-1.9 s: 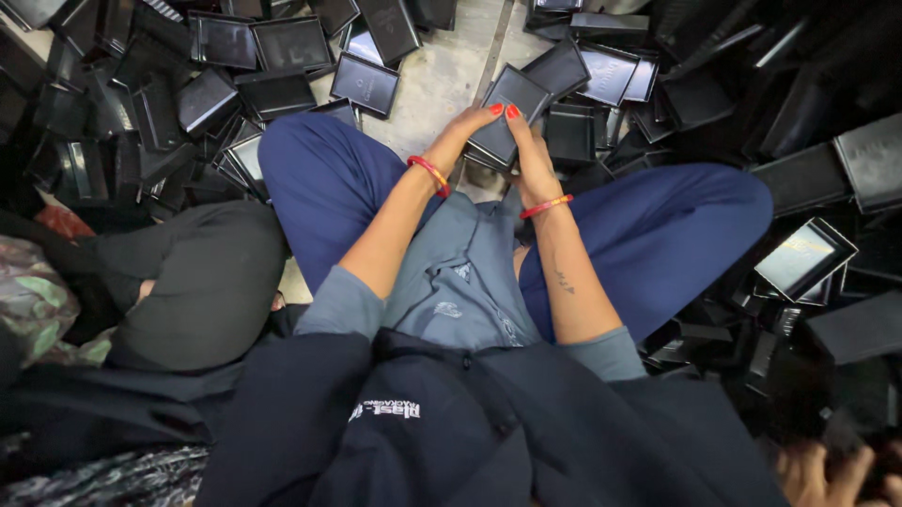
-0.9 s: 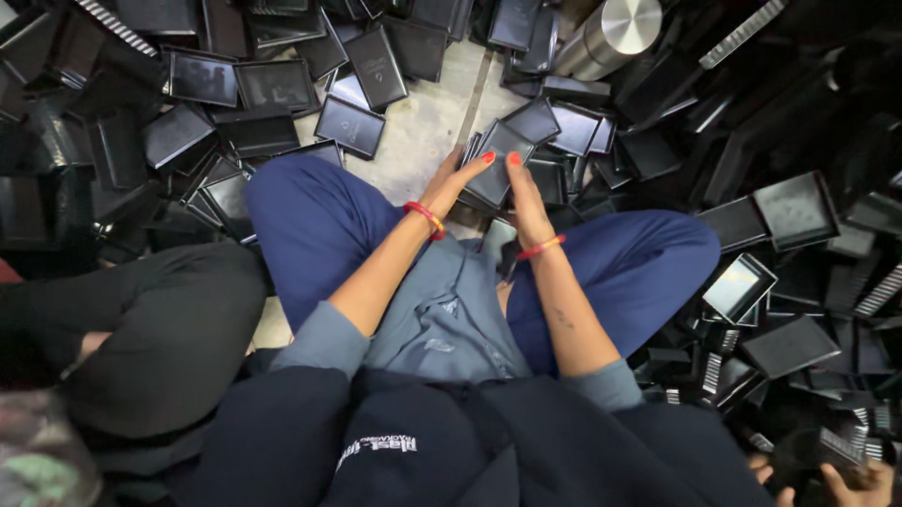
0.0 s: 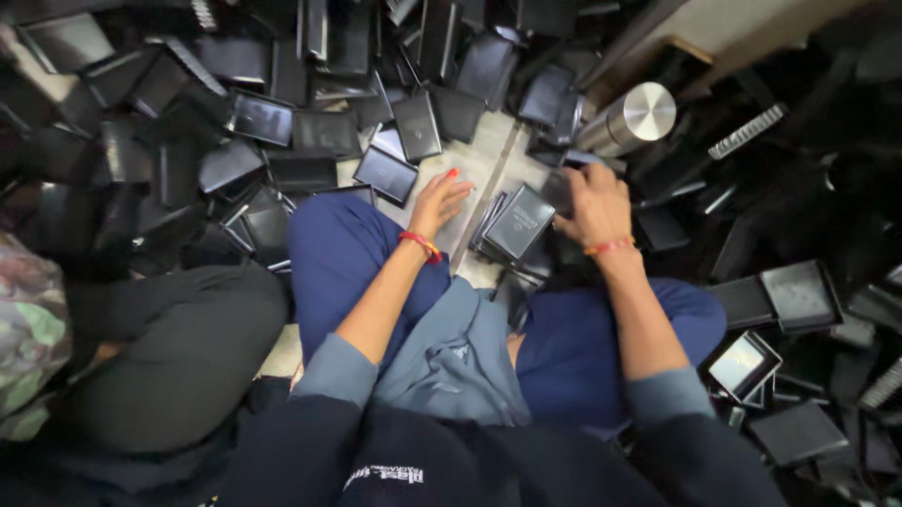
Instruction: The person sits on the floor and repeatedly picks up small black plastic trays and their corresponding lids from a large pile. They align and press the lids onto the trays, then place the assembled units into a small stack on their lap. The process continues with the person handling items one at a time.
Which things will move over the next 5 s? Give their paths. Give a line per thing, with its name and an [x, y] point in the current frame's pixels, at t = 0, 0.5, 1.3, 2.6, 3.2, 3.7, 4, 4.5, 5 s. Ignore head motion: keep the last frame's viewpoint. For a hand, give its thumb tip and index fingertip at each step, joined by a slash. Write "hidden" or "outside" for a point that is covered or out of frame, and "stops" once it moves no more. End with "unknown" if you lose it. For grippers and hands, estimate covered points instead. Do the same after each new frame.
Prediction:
black plastic lid: [561, 190] [622, 187] [622, 190] [486, 276] [495, 297] [489, 291] [494, 276] [538, 231] [534, 220]
black ribbed plastic tray: hidden [347, 38] [371, 27] [432, 260] [449, 275] [450, 270] [458, 257] [507, 219] hidden
left hand: [449, 174]/[461, 167] [421, 99]/[415, 82] [366, 27]/[351, 31] [417, 264]/[414, 222] [436, 276]/[430, 227] [433, 289]/[425, 252] [439, 264]/[433, 235] [485, 217]/[474, 199] [417, 200]/[420, 183]
right hand: [559, 222]/[569, 171] [641, 174]/[621, 169] [616, 179]/[629, 150] [458, 274]/[458, 215] [455, 284]/[456, 219] [462, 263]/[460, 224] [474, 240]/[474, 214] [521, 188]/[531, 174] [531, 198]/[547, 172]

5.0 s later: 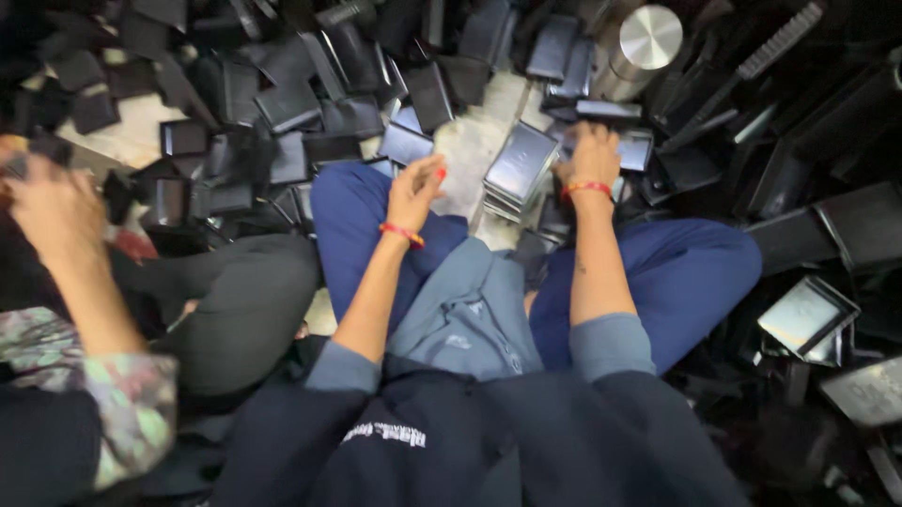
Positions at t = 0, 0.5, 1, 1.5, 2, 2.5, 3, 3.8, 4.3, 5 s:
stack of black plastic cases: [516, 173] [516, 173] [516, 173] [516, 173] [516, 173] [516, 173] [516, 173] [516, 173] [519, 170] [541, 193]
black plastic lid: [571, 138] [562, 141] [598, 128] [579, 129] [495, 179] [477, 197] [481, 191] [519, 160] [525, 168] [551, 198]
black ribbed plastic tray: hidden hidden [354, 56] [354, 54] [479, 191] [462, 192] [474, 196] [514, 170] hidden hidden
left hand: [440, 168]/[443, 153] [453, 167]/[454, 147] [413, 78]/[396, 57] [380, 76]/[343, 68] [488, 208]/[473, 165] [468, 199]/[445, 154] [458, 222]/[452, 192] [500, 178]/[484, 151] [514, 170]/[503, 156] [536, 207]/[513, 171]
right hand: [558, 159]/[572, 130] [552, 170]/[573, 144] [587, 167]/[634, 108] [570, 155]/[624, 96] [507, 208]/[499, 146] [476, 214]/[477, 149] [492, 198]/[503, 162] [534, 152]/[549, 128] [540, 166]/[543, 152] [567, 209]/[560, 209]

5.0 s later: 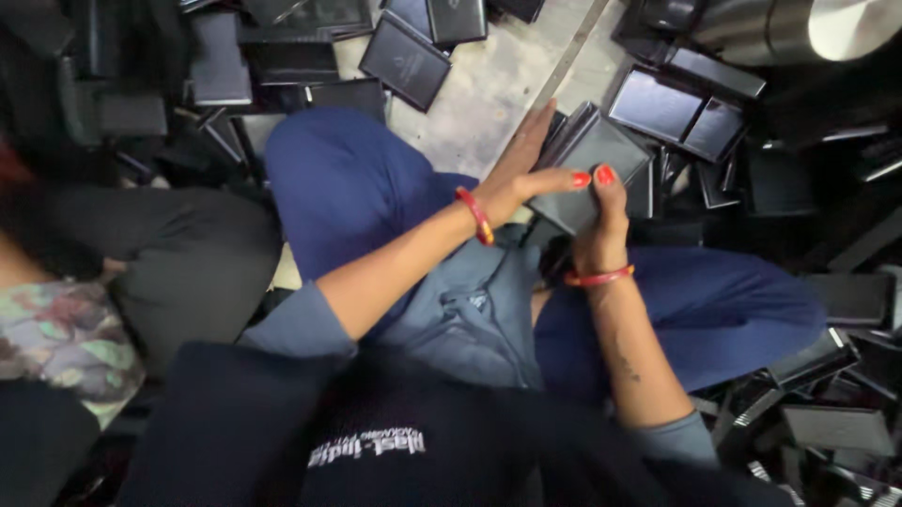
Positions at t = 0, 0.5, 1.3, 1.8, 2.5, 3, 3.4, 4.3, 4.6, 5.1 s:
stack of black plastic cases: [588, 172] [588, 150] [577, 138] [577, 132] [598, 153] [615, 169] [616, 171] [603, 174] [563, 187] [435, 184]
black plastic lid: [595, 172] [598, 133] [590, 123] [585, 122] [616, 152] [652, 178] [659, 180] [635, 184] [585, 194] [436, 178]
left hand: [573, 181]/[547, 104] [583, 133]/[564, 80] [484, 150]/[522, 136] [497, 86]/[506, 69] [557, 105]/[562, 103] [577, 110]/[585, 111] [581, 110]/[585, 123] [543, 143]/[560, 123] [500, 153]/[524, 135] [383, 197]/[440, 180]
right hand: [606, 177]/[595, 167] [612, 146]/[592, 127] [636, 51]/[566, 75] [666, 151]/[650, 104] [623, 171]/[607, 135] [661, 204]/[620, 150] [666, 209]/[619, 153] [653, 217]/[612, 167] [632, 246]/[583, 172] [607, 278]/[600, 166]

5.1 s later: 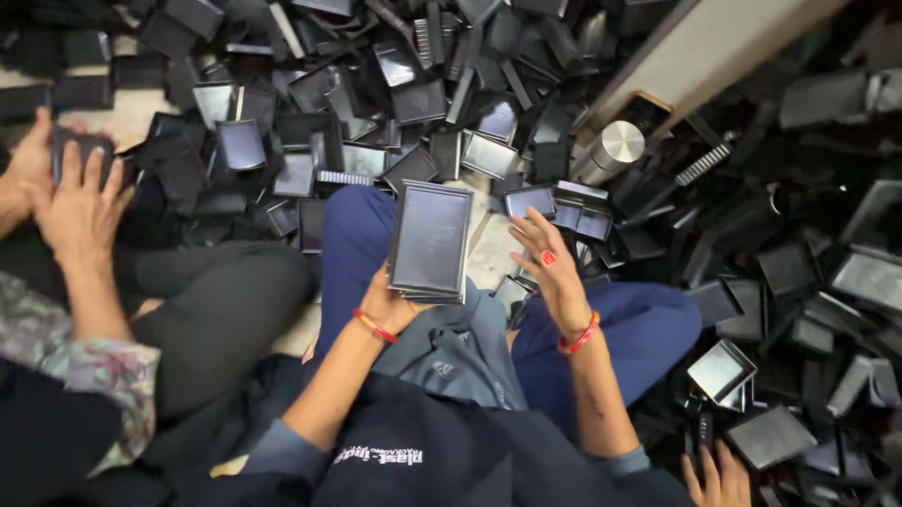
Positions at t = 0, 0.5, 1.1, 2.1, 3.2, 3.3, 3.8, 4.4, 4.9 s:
stack of black plastic cases: [430, 242] [342, 268] outside hidden hidden hidden hidden hidden hidden
black plastic lid: [431, 238] [337, 256] outside hidden hidden hidden hidden hidden hidden
black plastic lid: hidden hidden hidden hidden [524, 293] [522, 290] [530, 258] [526, 277] [509, 274]
black ribbed plastic tray: hidden hidden hidden hidden hidden hidden hidden [387, 170] [474, 265]
left hand: [393, 253]/[432, 248] [312, 296]/[363, 271] outside/[146, 406] outside [453, 219]/[411, 166] [437, 233]/[406, 177] [517, 269]/[492, 203] [387, 199]/[378, 146] [477, 291]/[485, 232]
right hand: [547, 255]/[531, 212] [567, 239]/[562, 218] [539, 238]/[540, 218] [531, 266]/[529, 246] [509, 290]/[517, 261] [506, 292]/[514, 262] [518, 272]/[540, 237] [552, 265]/[507, 255] [523, 274]/[522, 249]

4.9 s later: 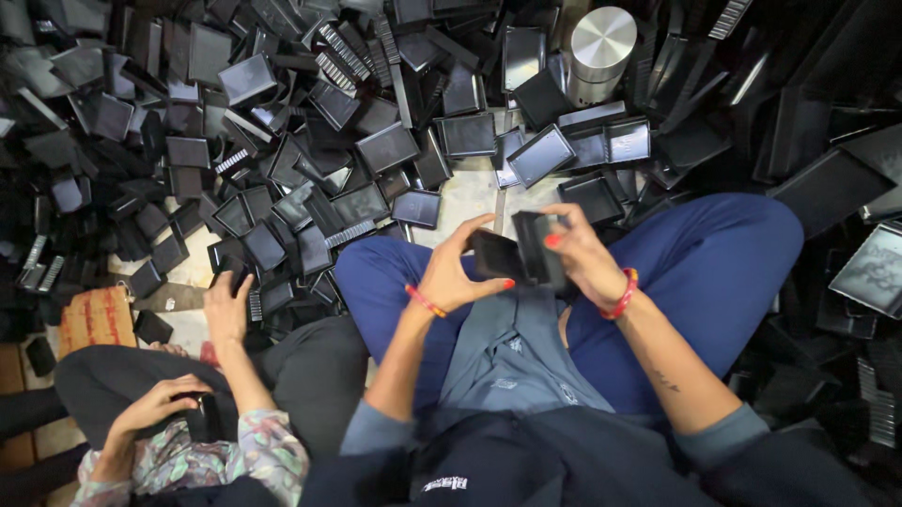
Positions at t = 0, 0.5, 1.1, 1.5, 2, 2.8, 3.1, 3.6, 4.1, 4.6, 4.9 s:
black plastic lid: [537, 249] [533, 256] [530, 245] [540, 241] [495, 227] [495, 227] [495, 227] [495, 227] hidden hidden hidden
black ribbed plastic tray: [496, 256] [502, 253] [520, 247] [544, 236] [494, 230] [494, 230] [494, 230] [494, 230] hidden hidden hidden
black ribbed plastic tray: hidden hidden [427, 158] [427, 158] [421, 157] [366, 168] [368, 164] [371, 174] [462, 201] [488, 200] [491, 202]
black plastic lid: [468, 135] [468, 135] [468, 135] [468, 135] [468, 135] [416, 143] [446, 172] [483, 182] [477, 188] [512, 195] [521, 192]
left hand: [506, 285]/[491, 219] [495, 245]/[498, 225] [533, 264]/[513, 223] [531, 255]/[525, 231] [447, 165]/[429, 149] [382, 148]/[380, 137] [390, 147]/[395, 139] [395, 149]/[402, 144] [516, 215]/[500, 166] [515, 206]/[522, 178] [522, 210]/[522, 178]
right hand: [551, 244]/[543, 213] [540, 248]/[530, 215] [536, 254]/[536, 215] [552, 240]/[559, 213] [504, 188]/[506, 169] [440, 172]/[430, 168] [481, 184]/[453, 143] [508, 205]/[496, 153] [512, 197]/[511, 148] [547, 188]/[545, 157] [552, 191]/[557, 157]

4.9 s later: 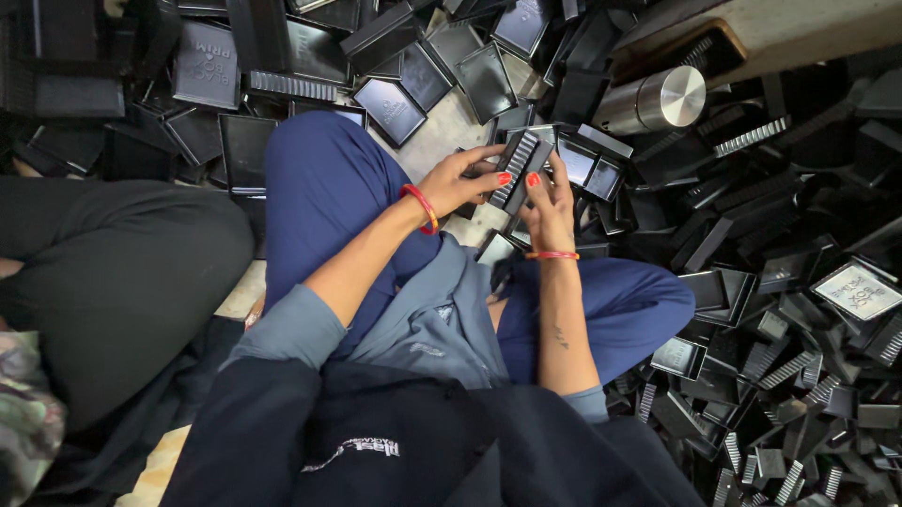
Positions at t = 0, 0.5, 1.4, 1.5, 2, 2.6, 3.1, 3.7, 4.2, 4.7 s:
black ribbed plastic tray: [513, 169] [514, 173] [463, 187] [470, 183] [470, 183] [470, 183] [470, 183] [470, 183] hidden hidden
black plastic lid: [533, 175] [522, 174] [467, 183] [473, 180] [473, 180] [473, 180] [473, 180] [473, 180] hidden hidden
black plastic lid: [486, 83] [486, 83] [486, 83] [486, 83] [508, 108] [510, 118] stops
black plastic lid: hidden hidden hidden hidden hidden [521, 197] [537, 191] [518, 184] [479, 197] [472, 206]
black ribbed plastic tray: hidden hidden hidden hidden hidden [420, 76] [420, 76] [421, 75] [461, 170] [470, 180]
left hand: [500, 182]/[506, 148] [501, 205]/[507, 156] [420, 94]/[394, 65] [420, 98]/[381, 70] [484, 136]/[474, 105] [507, 228]/[511, 204] [378, 107]/[391, 88] [407, 127]/[402, 104] [433, 143]/[444, 126] [456, 182]/[456, 155]
right hand: [532, 180]/[545, 150] [509, 187]/[539, 146] [483, 178]/[503, 165] [501, 155]/[524, 142] [504, 137]/[520, 126] [544, 196]/[518, 184] [574, 192]/[531, 175] [549, 180]/[515, 166] [502, 191]/[486, 161] [475, 206]/[489, 156]

